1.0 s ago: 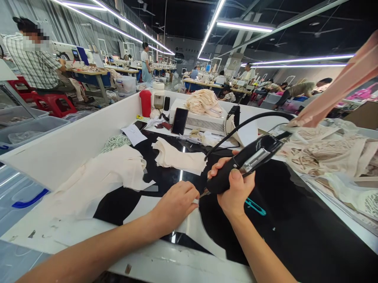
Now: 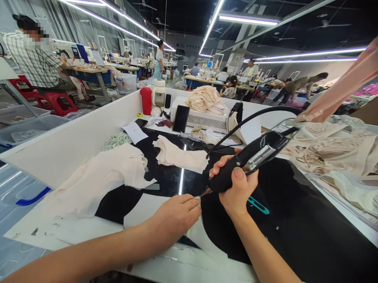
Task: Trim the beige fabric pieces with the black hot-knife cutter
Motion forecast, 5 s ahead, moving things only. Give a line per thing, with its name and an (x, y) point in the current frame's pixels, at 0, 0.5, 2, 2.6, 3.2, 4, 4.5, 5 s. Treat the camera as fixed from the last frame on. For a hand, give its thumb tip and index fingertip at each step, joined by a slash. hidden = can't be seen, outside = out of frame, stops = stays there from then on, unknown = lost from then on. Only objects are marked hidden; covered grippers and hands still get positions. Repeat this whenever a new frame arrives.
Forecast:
black hot-knife cutter: (246, 161) (246, 161) (245, 162) (243, 162) (239, 163) (250, 164) (269, 180) (299, 194)
beige fabric piece: (176, 222) (176, 222) (175, 222) (175, 222) (175, 223) (173, 218) (170, 215) (161, 205)
left hand: (190, 211)/(197, 221) (189, 211)/(196, 220) (191, 209)/(196, 214) (190, 210)/(197, 213) (191, 210)/(195, 215) (189, 207)/(197, 213) (192, 206)/(196, 207) (196, 213)/(201, 211)
right hand: (232, 165)/(236, 152) (234, 165)/(236, 154) (231, 166)/(236, 153) (228, 163)/(234, 152) (225, 165)/(231, 153) (231, 167)/(237, 156) (245, 176)/(251, 169) (268, 190)/(273, 178)

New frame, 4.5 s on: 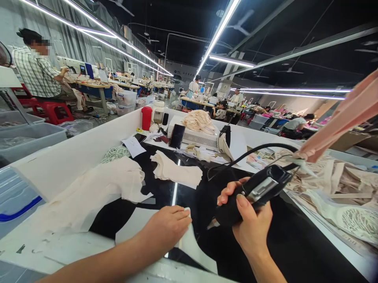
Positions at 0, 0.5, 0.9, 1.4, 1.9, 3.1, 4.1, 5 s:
black hot-knife cutter: (253, 194) (275, 206) (277, 210) (273, 207) (280, 212) (276, 215) (269, 218) (276, 208)
beige fabric piece: (164, 233) (156, 221) stops
left hand: (187, 224)/(190, 225) (191, 230)/(195, 228) (200, 263)/(201, 247) (201, 262)/(201, 246) (202, 262)/(201, 246) (188, 248)/(192, 241) (189, 234)/(186, 239) (191, 236)/(189, 241)
right hand: (234, 190)/(239, 185) (251, 203)/(256, 193) (253, 208)/(255, 196) (249, 207)/(252, 196) (253, 212)/(257, 200) (251, 213)/(254, 201) (249, 211)/(251, 201) (251, 205)/(255, 196)

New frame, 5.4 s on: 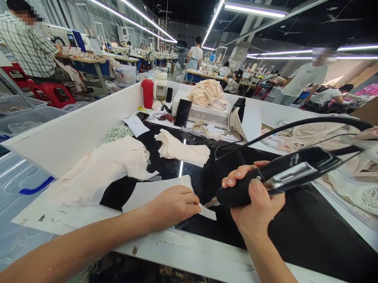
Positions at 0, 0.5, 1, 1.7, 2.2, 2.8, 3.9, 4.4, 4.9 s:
black hot-knife cutter: (273, 178) (292, 182) (280, 184) (273, 184) (281, 185) (298, 191) (275, 170) (273, 164) (262, 164)
beige fabric piece: (162, 193) (163, 193) (160, 194) (163, 192) (163, 193) (163, 193) (183, 196) (179, 211) (176, 207)
left hand: (198, 208)/(196, 213) (197, 208)/(195, 213) (195, 205)/(194, 213) (199, 207)/(196, 211) (198, 207)/(195, 212) (196, 207)/(195, 212) (185, 201)/(183, 204) (191, 200)/(194, 197) (195, 208)/(204, 188)
right hand: (246, 175)/(254, 167) (258, 178)/(265, 169) (253, 176)/(261, 170) (247, 180)/(255, 171) (251, 182)/(259, 172) (262, 186)/(270, 176) (252, 165)/(263, 160) (251, 156)/(260, 154) (239, 160)/(249, 154)

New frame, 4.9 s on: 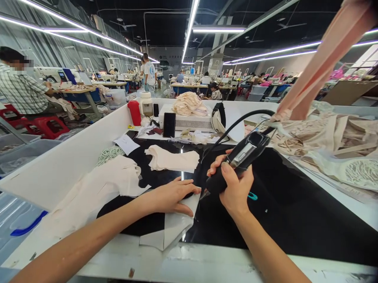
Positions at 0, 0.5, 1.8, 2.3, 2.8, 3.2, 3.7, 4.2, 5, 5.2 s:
black hot-knife cutter: (239, 162) (231, 162) (227, 161) (229, 164) (232, 168) (229, 168) (227, 174) (241, 176) (245, 175) (246, 176)
left hand: (195, 217)/(201, 195) (190, 219)/(196, 197) (189, 218)/(195, 200) (189, 218)/(190, 204) (188, 217)/(189, 204) (188, 218)/(191, 203) (187, 217)/(193, 201) (182, 218)/(182, 224) (166, 195)/(179, 198) (173, 193)/(185, 197)
right hand: (218, 161)/(228, 154) (211, 162)/(222, 155) (207, 161)/(219, 156) (208, 165)/(219, 159) (209, 169)/(220, 161) (207, 170)/(217, 162) (208, 173)/(216, 165) (222, 173)/(228, 165) (223, 177)/(229, 167) (224, 181)/(230, 170)

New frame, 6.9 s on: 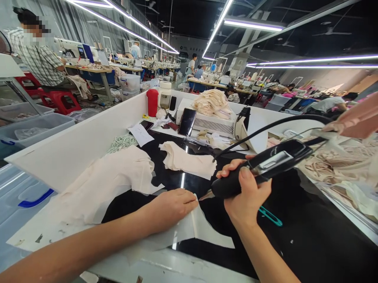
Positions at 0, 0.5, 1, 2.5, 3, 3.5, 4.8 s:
black hot-knife cutter: (260, 168) (255, 170) (254, 169) (273, 177) (266, 180) (267, 182) (315, 219)
beige fabric piece: (184, 225) (184, 225) (184, 224) (183, 223) (183, 223) (182, 224) (173, 213)
left hand: (190, 206)/(196, 207) (191, 206)/(196, 206) (190, 206)/(197, 205) (188, 207)/(198, 212) (189, 213)/(196, 219) (188, 217)/(197, 222) (203, 236)/(208, 236)
right hand: (237, 164)/(247, 159) (232, 166)/(244, 161) (232, 165)/(244, 160) (249, 174)/(257, 169) (242, 177)/(253, 170) (243, 180)/(253, 173) (285, 218)/(293, 206)

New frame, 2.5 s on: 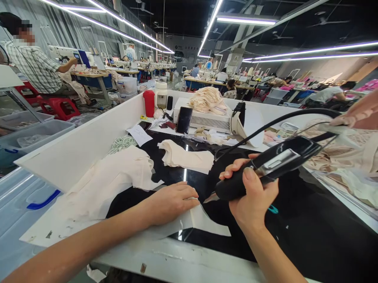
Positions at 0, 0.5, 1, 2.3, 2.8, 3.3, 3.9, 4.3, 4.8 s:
black hot-knife cutter: (266, 167) (260, 171) (261, 172) (305, 203) (282, 185) (273, 181) (265, 177) (269, 172) (319, 168)
beige fabric piece: (184, 217) (184, 217) (183, 218) (174, 208) (174, 209) (174, 210) (175, 210) (181, 213) (187, 204)
left hand: (188, 202)/(198, 206) (189, 208)/(196, 212) (189, 212)/(197, 215) (204, 227)/(208, 228) (203, 228)/(207, 227) (202, 233)/(210, 226) (204, 235)/(209, 224) (199, 208)/(200, 208) (204, 172)/(207, 170)
right hand: (240, 164)/(249, 160) (235, 168)/(246, 162) (235, 170)/(246, 164) (273, 202)/(282, 191) (252, 183)/(263, 175) (243, 177)/(255, 172) (238, 174)/(250, 168) (245, 180)/(255, 167) unknown

